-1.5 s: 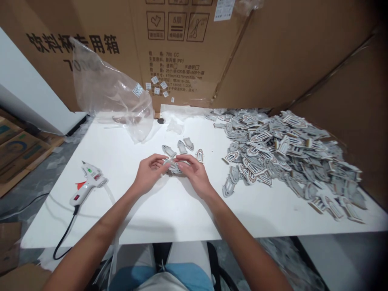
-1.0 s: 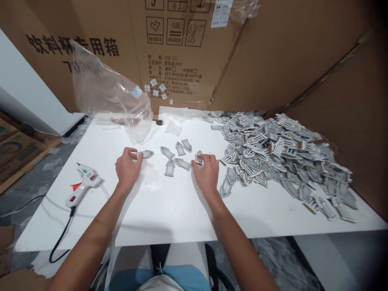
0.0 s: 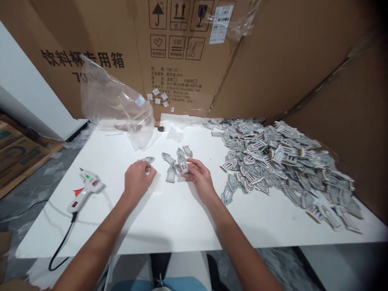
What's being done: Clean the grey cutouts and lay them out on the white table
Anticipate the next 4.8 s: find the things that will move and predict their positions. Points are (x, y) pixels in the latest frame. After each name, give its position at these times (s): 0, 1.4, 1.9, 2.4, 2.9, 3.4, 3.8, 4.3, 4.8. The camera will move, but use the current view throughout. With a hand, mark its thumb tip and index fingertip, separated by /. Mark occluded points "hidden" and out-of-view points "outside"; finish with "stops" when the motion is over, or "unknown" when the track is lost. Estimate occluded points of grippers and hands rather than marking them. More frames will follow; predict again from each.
grey arch-shaped cutout: (182, 161) (176, 169) (199, 165) (192, 167) stops
grey arch-shaped cutout: (229, 165) (229, 165) (229, 165) (227, 165) (226, 164) (207, 157) (186, 172) (179, 176) (180, 178)
left hand: (150, 168)/(151, 171) (171, 181)/(179, 174) (160, 173)/(160, 171) (162, 174)/(160, 172) (159, 170)/(160, 171) (160, 166)/(162, 167) (169, 179)/(174, 180) (172, 182)/(178, 184) (177, 188)/(184, 183)
right hand: (188, 165)/(187, 161) (177, 173)/(177, 165) (202, 167)/(200, 163) (222, 168)/(225, 162) (222, 170)/(226, 160) (205, 160)/(209, 153) (187, 163)/(179, 161) (180, 165)/(170, 165) (182, 164)/(171, 165)

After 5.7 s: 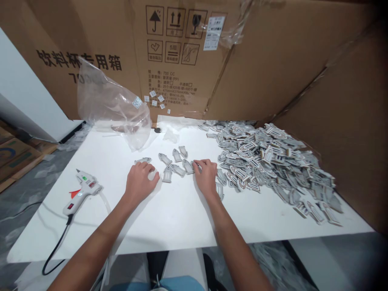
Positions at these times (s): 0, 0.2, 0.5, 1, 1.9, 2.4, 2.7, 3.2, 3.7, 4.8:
grey arch-shaped cutout: (221, 177) (217, 172) (212, 167) (208, 165) (165, 165) (163, 167) (165, 168) (165, 169) (165, 169) (170, 171)
left hand: (156, 172)/(155, 174) (157, 174)/(155, 170) (158, 174)/(157, 174) (156, 168)/(155, 170) (160, 174)/(163, 174) (163, 174)/(168, 172) (166, 175)/(168, 175) (167, 175)/(168, 175) (166, 176)/(168, 176) (166, 176)/(172, 172)
right hand: (195, 163)/(194, 162) (205, 166)/(208, 162) (212, 171)/(211, 164) (209, 162)/(210, 155) (178, 167)/(181, 168) (168, 178)/(175, 175) (167, 180)/(173, 175) (169, 178)/(174, 174) (168, 178)/(174, 174) (173, 174)/(176, 167)

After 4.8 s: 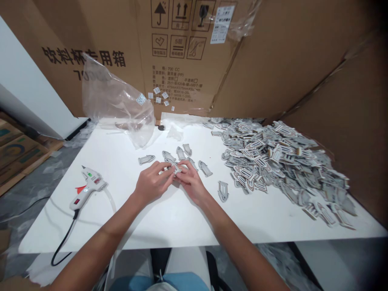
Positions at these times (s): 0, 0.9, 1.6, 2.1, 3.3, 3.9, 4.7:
grey arch-shaped cutout: (176, 169) (187, 186) stops
grey arch-shaped cutout: (223, 191) hidden (214, 200) (181, 183) (176, 186) (178, 185) (178, 193)
left hand: (170, 174)/(176, 170) (164, 176)/(161, 171) (163, 169)/(158, 174) (175, 179)/(173, 178) (176, 178)/(172, 183) (177, 181)/(168, 190) (179, 182)/(167, 187)
right hand: (177, 172)/(180, 166) (202, 179)/(200, 176) (211, 189)/(212, 184) (184, 181)/(189, 178) (181, 189)/(184, 179) (182, 189)/(184, 179) (184, 190)/(187, 185)

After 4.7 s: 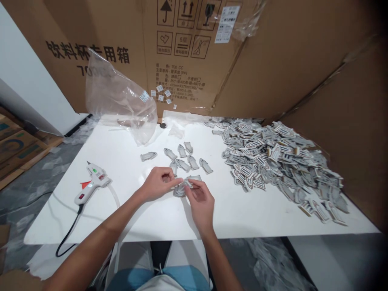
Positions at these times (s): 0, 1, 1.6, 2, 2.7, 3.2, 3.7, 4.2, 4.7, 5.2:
grey arch-shaped cutout: (181, 188) (200, 181) stops
grey arch-shaped cutout: hidden (254, 185) (178, 195) (187, 183) (183, 183) (183, 193) (180, 196) (177, 200) stops
grey arch-shaped cutout: hidden hidden hidden hidden hidden hidden hidden hidden (243, 189) (222, 185)
left hand: (182, 178)/(170, 183) (166, 172)/(162, 169) (162, 166)/(162, 167) (175, 169)/(171, 170) (182, 181)/(179, 175) (179, 180)/(176, 179) (166, 171)/(167, 168) (161, 167)/(159, 163) (160, 163)/(162, 165) (175, 171)/(177, 171)
right hand: (187, 186)/(189, 181) (254, 184)/(255, 183) (186, 192)/(181, 197) (195, 182)/(191, 187) (189, 187)/(186, 184) (185, 191)/(187, 196) (184, 197)/(185, 208) (199, 194)/(203, 190) (237, 186)/(240, 188) (231, 185)/(227, 185)

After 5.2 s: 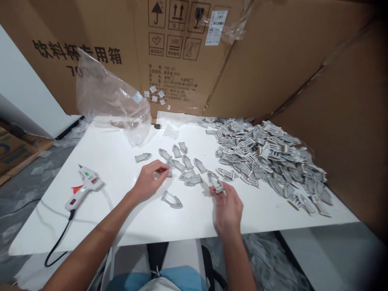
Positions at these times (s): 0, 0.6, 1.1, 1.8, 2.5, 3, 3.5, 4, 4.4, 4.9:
grey arch-shaped cutout: (215, 183) (182, 179) (182, 183) (180, 183) (182, 193) (185, 196) stops
grey arch-shaped cutout: (226, 174) (226, 174) (226, 174) (226, 174) (226, 174) (226, 174) (228, 178) (224, 181) (224, 182) (227, 179)
left hand: (169, 171)/(171, 171) (177, 177)/(176, 172) (174, 180)/(178, 183) (176, 186)/(181, 186) (169, 174)/(169, 177) (160, 174)/(158, 168) (157, 167)/(158, 167) (155, 159)/(154, 162) (161, 163)/(159, 162) (161, 165)/(165, 164)
right hand: (224, 183)/(220, 183) (186, 187)/(187, 184) (185, 187)/(186, 184) (184, 188)/(186, 183) (191, 196)/(190, 194) (219, 182)/(224, 174) (223, 181)/(227, 182) (231, 182)/(230, 178) (220, 181)/(224, 177) (232, 181)/(230, 181)

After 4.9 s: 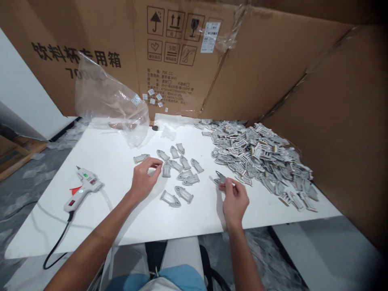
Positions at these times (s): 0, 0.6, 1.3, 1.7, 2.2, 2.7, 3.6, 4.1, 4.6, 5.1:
grey arch-shaped cutout: (222, 178) (185, 177) (182, 177) (182, 177) (183, 177) (202, 190) stops
grey arch-shaped cutout: (219, 183) (223, 182) (223, 182) (223, 182) (223, 182) (223, 182) (227, 184) (193, 183) (182, 181) (182, 181)
left hand: (160, 165)/(164, 164) (172, 182)/(177, 181) (177, 185)/(181, 185) (176, 187)/(183, 187) (178, 189)/(184, 186) (161, 169)/(161, 170) (159, 170)/(158, 174) (169, 180)/(179, 176) (176, 186)/(178, 188) (179, 187)/(181, 186)
right hand: (227, 179)/(226, 179) (188, 178)/(188, 178) (180, 184)/(180, 178) (180, 184)/(180, 179) (184, 184)/(182, 180) (203, 192)/(201, 191) (224, 183)/(225, 181) (191, 187)/(193, 179) (181, 188)/(184, 178) (180, 190)/(182, 179)

